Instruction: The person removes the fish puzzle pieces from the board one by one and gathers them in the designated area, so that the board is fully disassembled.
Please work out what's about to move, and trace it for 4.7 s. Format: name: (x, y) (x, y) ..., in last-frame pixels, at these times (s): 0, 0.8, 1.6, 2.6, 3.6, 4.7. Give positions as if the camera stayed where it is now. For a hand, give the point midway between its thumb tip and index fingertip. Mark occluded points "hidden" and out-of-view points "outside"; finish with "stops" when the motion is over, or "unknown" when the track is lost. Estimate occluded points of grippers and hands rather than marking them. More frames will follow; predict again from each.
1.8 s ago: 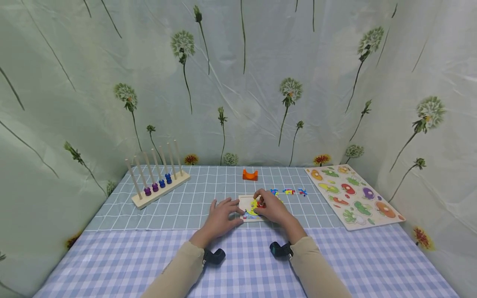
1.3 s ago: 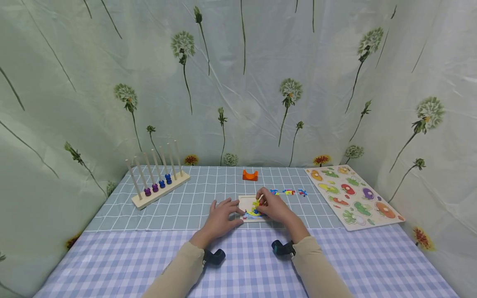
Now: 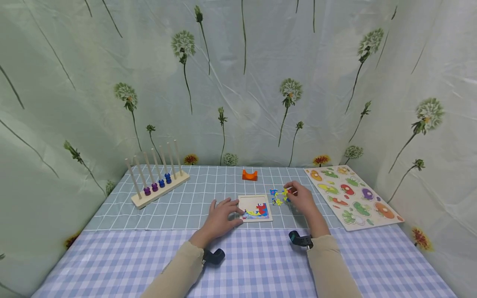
yellow center puzzle piece: (285, 193) (288, 199) hidden (290, 202) stops
right hand: (285, 192) (289, 200) (284, 198) (256, 209) (257, 208) (263, 199)

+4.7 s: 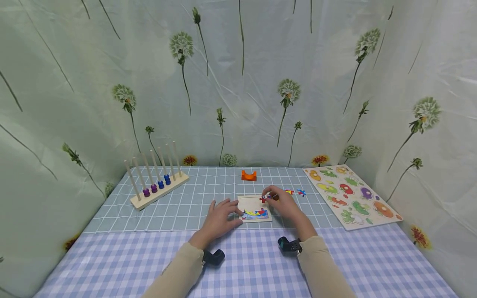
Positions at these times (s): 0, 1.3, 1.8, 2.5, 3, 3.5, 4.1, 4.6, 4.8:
mostly red puzzle piece: (264, 199) (290, 192) (298, 195) (301, 200) stops
right hand: (262, 199) (291, 188) (298, 191) (303, 199) (304, 200) (294, 194) (268, 198) (250, 208) (246, 212)

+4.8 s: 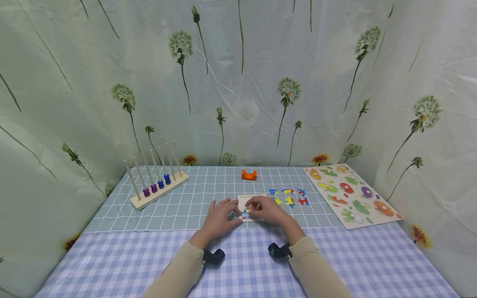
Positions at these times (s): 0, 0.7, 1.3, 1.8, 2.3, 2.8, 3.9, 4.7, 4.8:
pale blue and purple corner puzzle piece: (245, 215) (245, 214) (245, 213) (245, 213) (252, 207) (266, 202) (277, 213) stops
right hand: (246, 212) (243, 215) (244, 214) (245, 211) (251, 204) (267, 198) (277, 210) stops

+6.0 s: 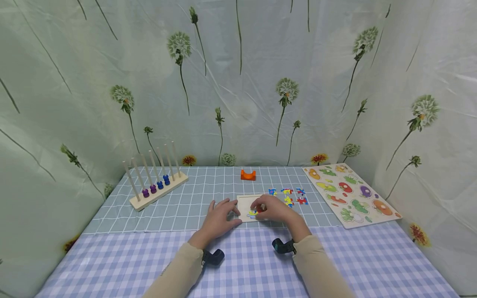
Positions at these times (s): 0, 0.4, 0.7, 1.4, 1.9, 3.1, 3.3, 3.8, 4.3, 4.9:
yellow and blue edge puzzle piece: (252, 214) (252, 214) (252, 214) (252, 214) (253, 212) (271, 203) (277, 201) (289, 206) (292, 213) (292, 213)
right hand: (251, 216) (250, 217) (251, 216) (251, 215) (252, 214) (272, 203) (277, 202) (288, 207) (291, 213) (292, 212)

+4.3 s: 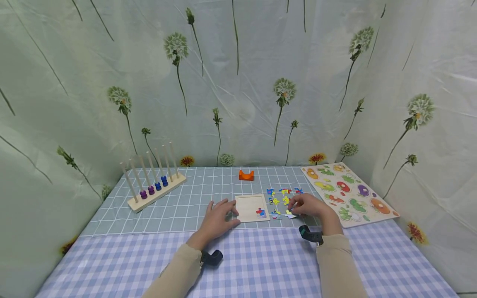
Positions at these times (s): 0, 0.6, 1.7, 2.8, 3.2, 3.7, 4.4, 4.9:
blue and red corner puzzle piece: (261, 213) (261, 213) (261, 213) (261, 212) (262, 211) (263, 211) (280, 199) (294, 199)
right hand: (289, 213) (290, 212) (265, 208) (258, 216) (258, 214) (260, 212) (278, 197) (293, 195)

